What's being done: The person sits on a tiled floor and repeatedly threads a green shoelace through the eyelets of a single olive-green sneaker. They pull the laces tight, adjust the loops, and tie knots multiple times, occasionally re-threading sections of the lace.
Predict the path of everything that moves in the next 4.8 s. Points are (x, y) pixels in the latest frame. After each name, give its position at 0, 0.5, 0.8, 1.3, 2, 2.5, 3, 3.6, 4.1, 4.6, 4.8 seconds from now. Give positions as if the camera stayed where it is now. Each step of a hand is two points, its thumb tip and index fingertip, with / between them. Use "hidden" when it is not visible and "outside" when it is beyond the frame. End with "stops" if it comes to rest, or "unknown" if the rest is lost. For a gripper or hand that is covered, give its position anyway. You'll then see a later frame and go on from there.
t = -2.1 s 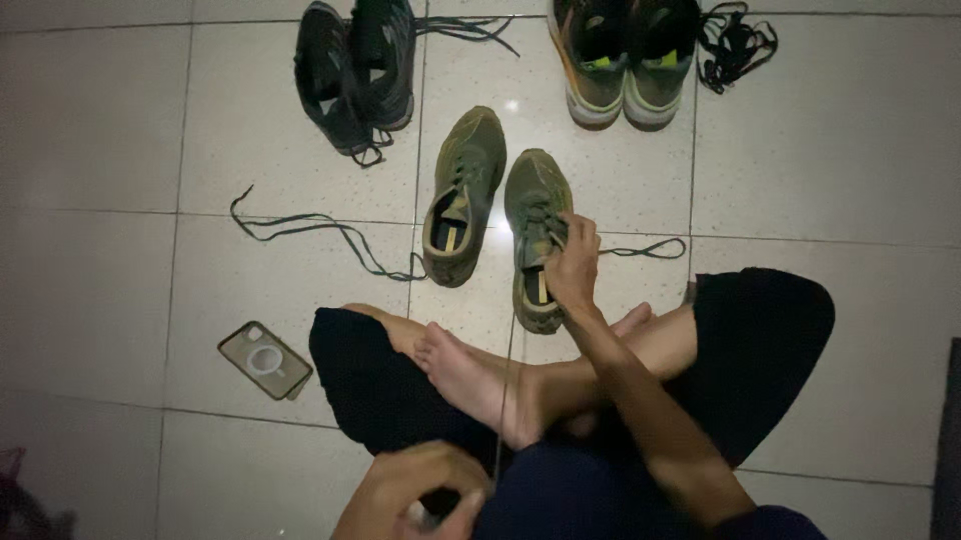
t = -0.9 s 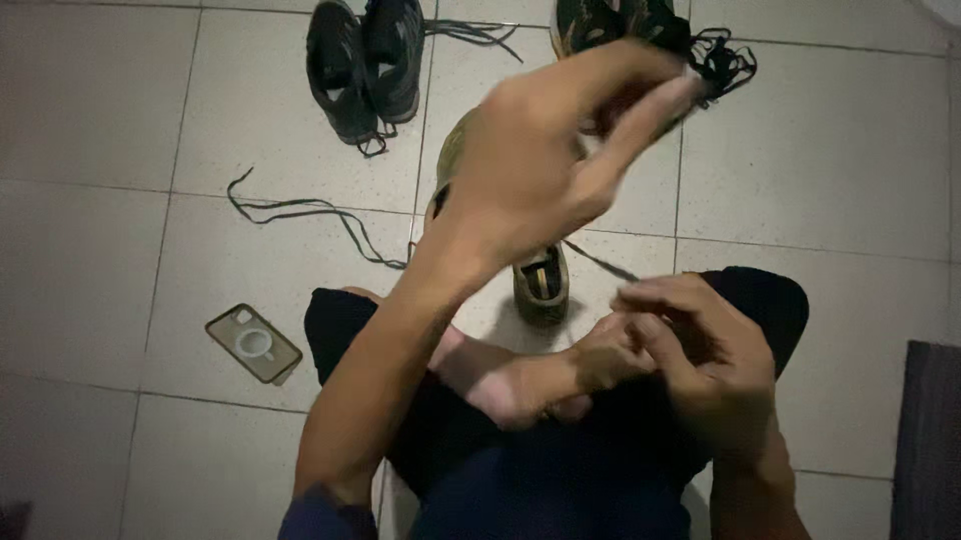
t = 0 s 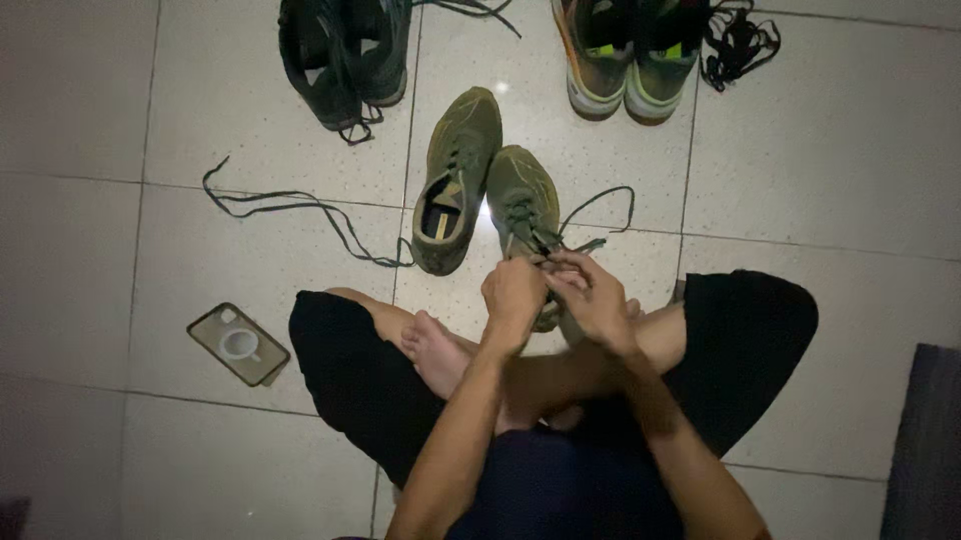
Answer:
olive-green sneaker: (524, 228) (516, 230) (512, 239) (500, 235) (489, 239) (488, 238) (488, 236) (500, 238) (504, 239) (492, 237) (518, 236)
green shoelace: (550, 240) (547, 233) (543, 236) (533, 229) (534, 224) (534, 223) (537, 222) (540, 228) (539, 228) (525, 227) (504, 246)
left hand: (534, 274)/(519, 268) (546, 270)/(543, 293) (538, 249)/(551, 246) (538, 250)/(550, 241) (536, 254)/(549, 241) (530, 245)/(548, 238) (526, 241)/(545, 239) (524, 248)/(543, 238) (525, 250)/(542, 238) (551, 251)/(558, 244) (535, 253)/(551, 245)
right hand: (554, 272)/(553, 251) (558, 257)/(560, 242) (556, 248)/(559, 238) (541, 238)/(548, 228) (540, 230)/(547, 222) (536, 229)/(544, 221) (535, 232)/(545, 222) (537, 245)/(543, 228) (539, 247)/(532, 234) (513, 262)/(512, 251) (402, 389)/(395, 373)

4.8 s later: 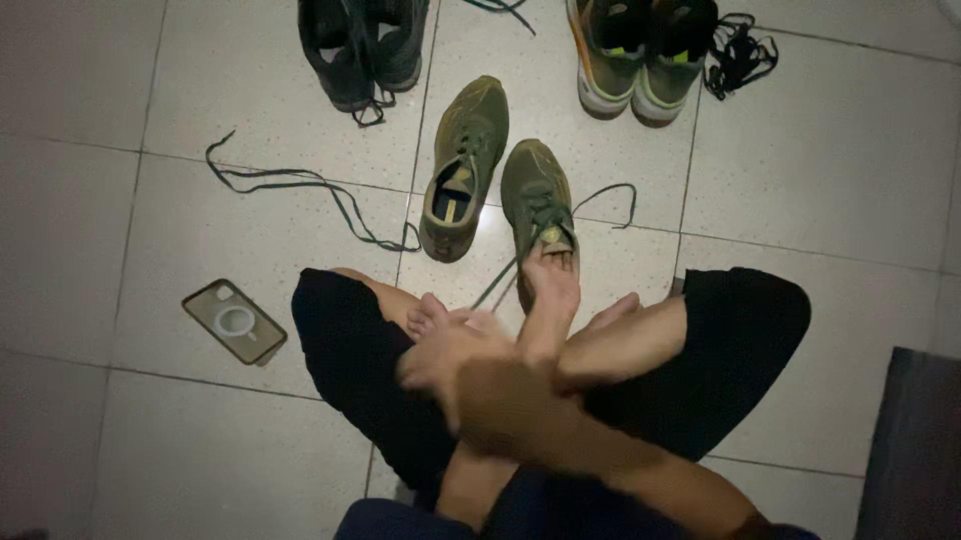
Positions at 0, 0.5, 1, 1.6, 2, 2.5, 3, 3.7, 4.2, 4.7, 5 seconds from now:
olive-green sneaker: (541, 222) (545, 234) (541, 233) (535, 227) (541, 230) (547, 230) (544, 227) (558, 238) (584, 227) stops
green shoelace: (538, 225) (542, 242) (547, 224) (557, 227) (536, 220) (525, 184) (530, 221) (526, 239) (539, 240) stops
left hand: (542, 246)/(557, 240) (542, 246)/(555, 243) (537, 266)/(545, 267) (533, 239)/(546, 234) (540, 240)/(550, 236) (543, 243)/(553, 243) (545, 249)/(556, 241) (546, 261)/(554, 261) (561, 270)/(571, 257) (557, 270)/(568, 261) (549, 263)/(562, 258)
right hand: (431, 361)/(425, 344) (329, 531)/(264, 499) (608, 213)/(614, 183) (640, 152)/(633, 148) (520, 154)/(511, 152) outside/(483, 6) (552, 210)/(553, 204) (541, 232)/(543, 224) (573, 233)/(569, 221) (582, 241)/(565, 233) (608, 226)/(565, 227)

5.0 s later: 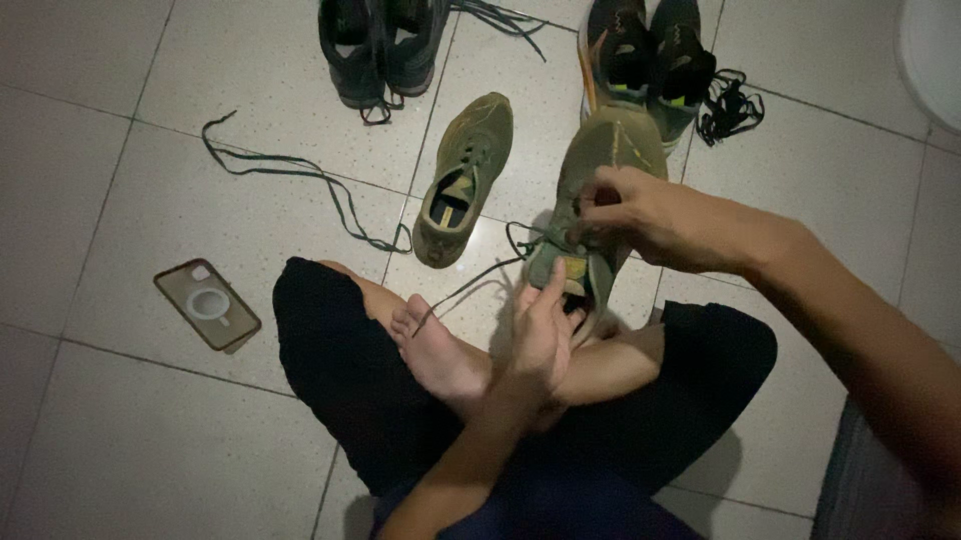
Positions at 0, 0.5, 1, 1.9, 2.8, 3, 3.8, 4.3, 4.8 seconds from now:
olive-green sneaker: (592, 233) (564, 205) (564, 218) (524, 202) (575, 188) (579, 187) (590, 229) (579, 228) (572, 249)
green shoelace: (547, 239) (543, 233) (543, 241) hidden (569, 219) (564, 220) (591, 204) (593, 217) (580, 225)
left hand: (556, 264)/(567, 262) (549, 265)/(564, 269) (549, 271)/(564, 267) (505, 248)/(518, 247) (539, 252)/(558, 243) (540, 252)/(554, 223) (603, 287)/(592, 282) (607, 255)/(610, 229) (591, 279)/(595, 260)
right hand: (620, 232)/(577, 229) (587, 251)/(584, 235) (577, 262)/(588, 246) unknown

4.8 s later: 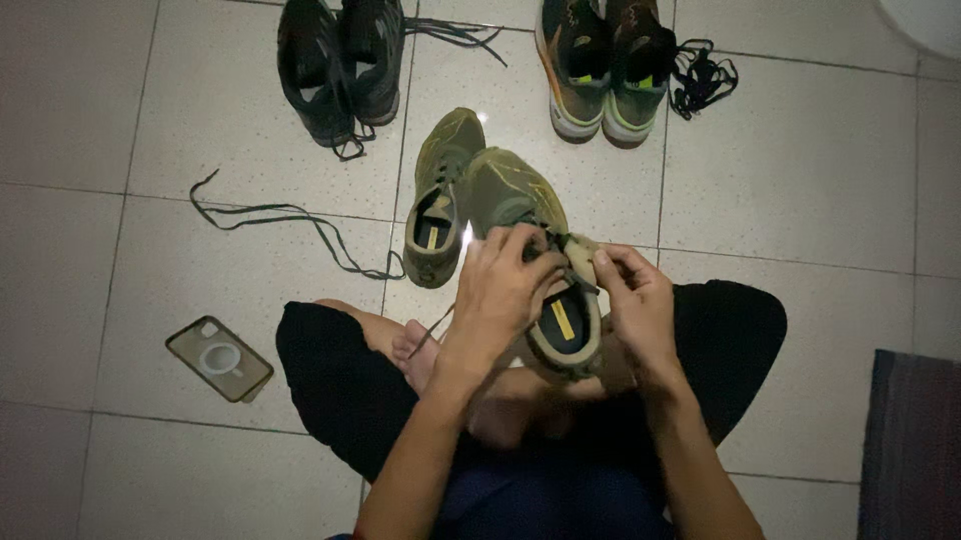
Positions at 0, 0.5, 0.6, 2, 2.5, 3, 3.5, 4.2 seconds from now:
green shoelace: (541, 228) (536, 250) (533, 253) (540, 227) (547, 220) (543, 227) (547, 210) (561, 225)
left hand: (560, 279)/(561, 260) (523, 254)/(526, 238) (519, 249)/(521, 232) (535, 253)/(558, 225) (550, 236)/(550, 225) (553, 243)/(547, 238) (552, 192)/(555, 178) (567, 229)/(546, 242)
right hand: (600, 255)/(587, 254) (585, 266)/(583, 256) (581, 265)/(581, 256) (583, 249)/(583, 242) (585, 245)/(589, 233) (579, 245)/(585, 224) (656, 195)/(649, 171) (619, 224)/(612, 223)

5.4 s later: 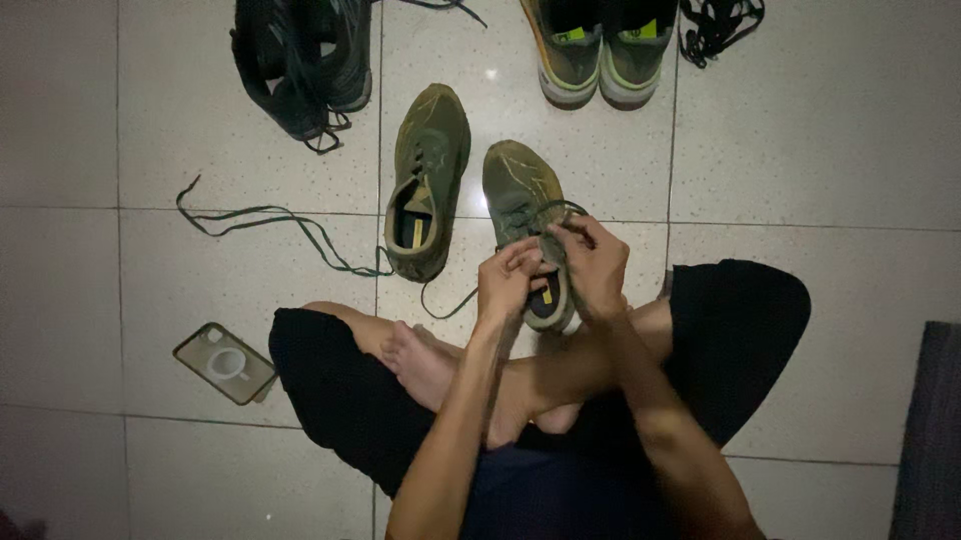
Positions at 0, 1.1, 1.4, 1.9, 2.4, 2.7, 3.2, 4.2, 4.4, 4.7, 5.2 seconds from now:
green shoelace: (544, 220) (533, 238) (535, 237) (533, 240) (529, 242) (527, 235) (534, 229) (524, 229) (515, 234) (512, 229) (529, 205)
left hand: (536, 253)/(538, 240) (530, 271)/(531, 256) (533, 270)/(533, 255) (533, 270)/(536, 256) (537, 263)/(536, 262) (519, 303)/(508, 305) (429, 495)/(435, 478) (476, 291)/(475, 282) (353, 350)/(358, 342) (334, 362)/(344, 355) (520, 212)/(523, 207)
right hand: (558, 229)/(559, 224) (546, 252)/(553, 244) (544, 251)/(553, 249) (540, 253)/(552, 255) (548, 263)/(555, 244) (577, 237)/(582, 229) (577, 229)/(585, 223) (518, 254)/(531, 253) (530, 253)/(537, 251) (526, 252)/(539, 243) (546, 238)/(550, 227)

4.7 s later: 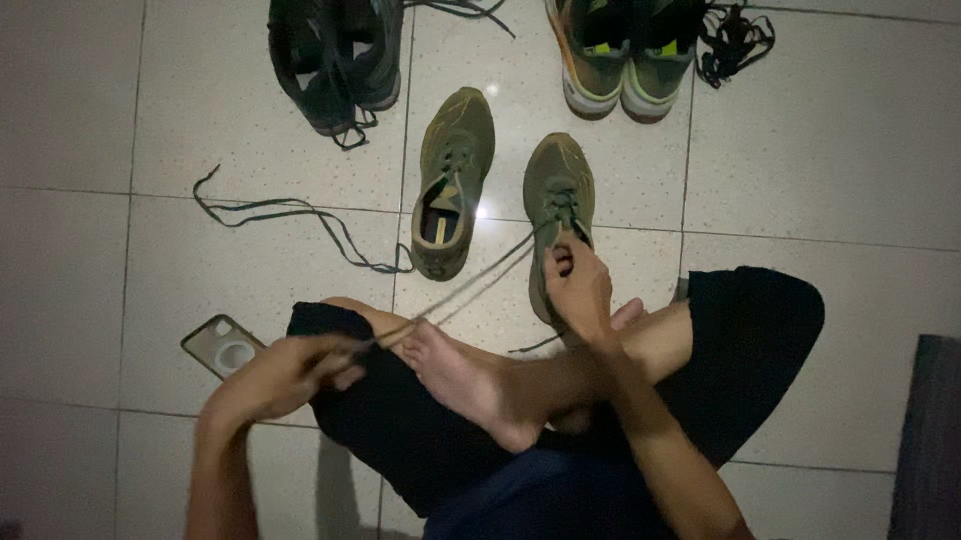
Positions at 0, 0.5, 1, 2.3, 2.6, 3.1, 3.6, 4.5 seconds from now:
olive-green sneaker: (559, 222) (562, 224) (559, 230) (555, 231) (555, 227) (539, 218) stops
green shoelace: (538, 229) (552, 208) (561, 245) (567, 241) (567, 225) (548, 236) (556, 245) (545, 210)
left hand: (354, 354)/(362, 348) (544, 214)/(545, 210) (571, 266)/(568, 259) (567, 262)/(560, 251) (574, 262)/(560, 237) (514, 234)/(506, 221) (507, 230)/(500, 216) (414, 257)/(422, 239)
right hand: (547, 253)/(560, 246) (567, 241)/(570, 231) (604, 284)/(603, 263) (579, 280)/(572, 263) (576, 248)/(572, 240) (602, 285)/(605, 278) (821, 408)/(807, 407) (598, 298)/(594, 287)

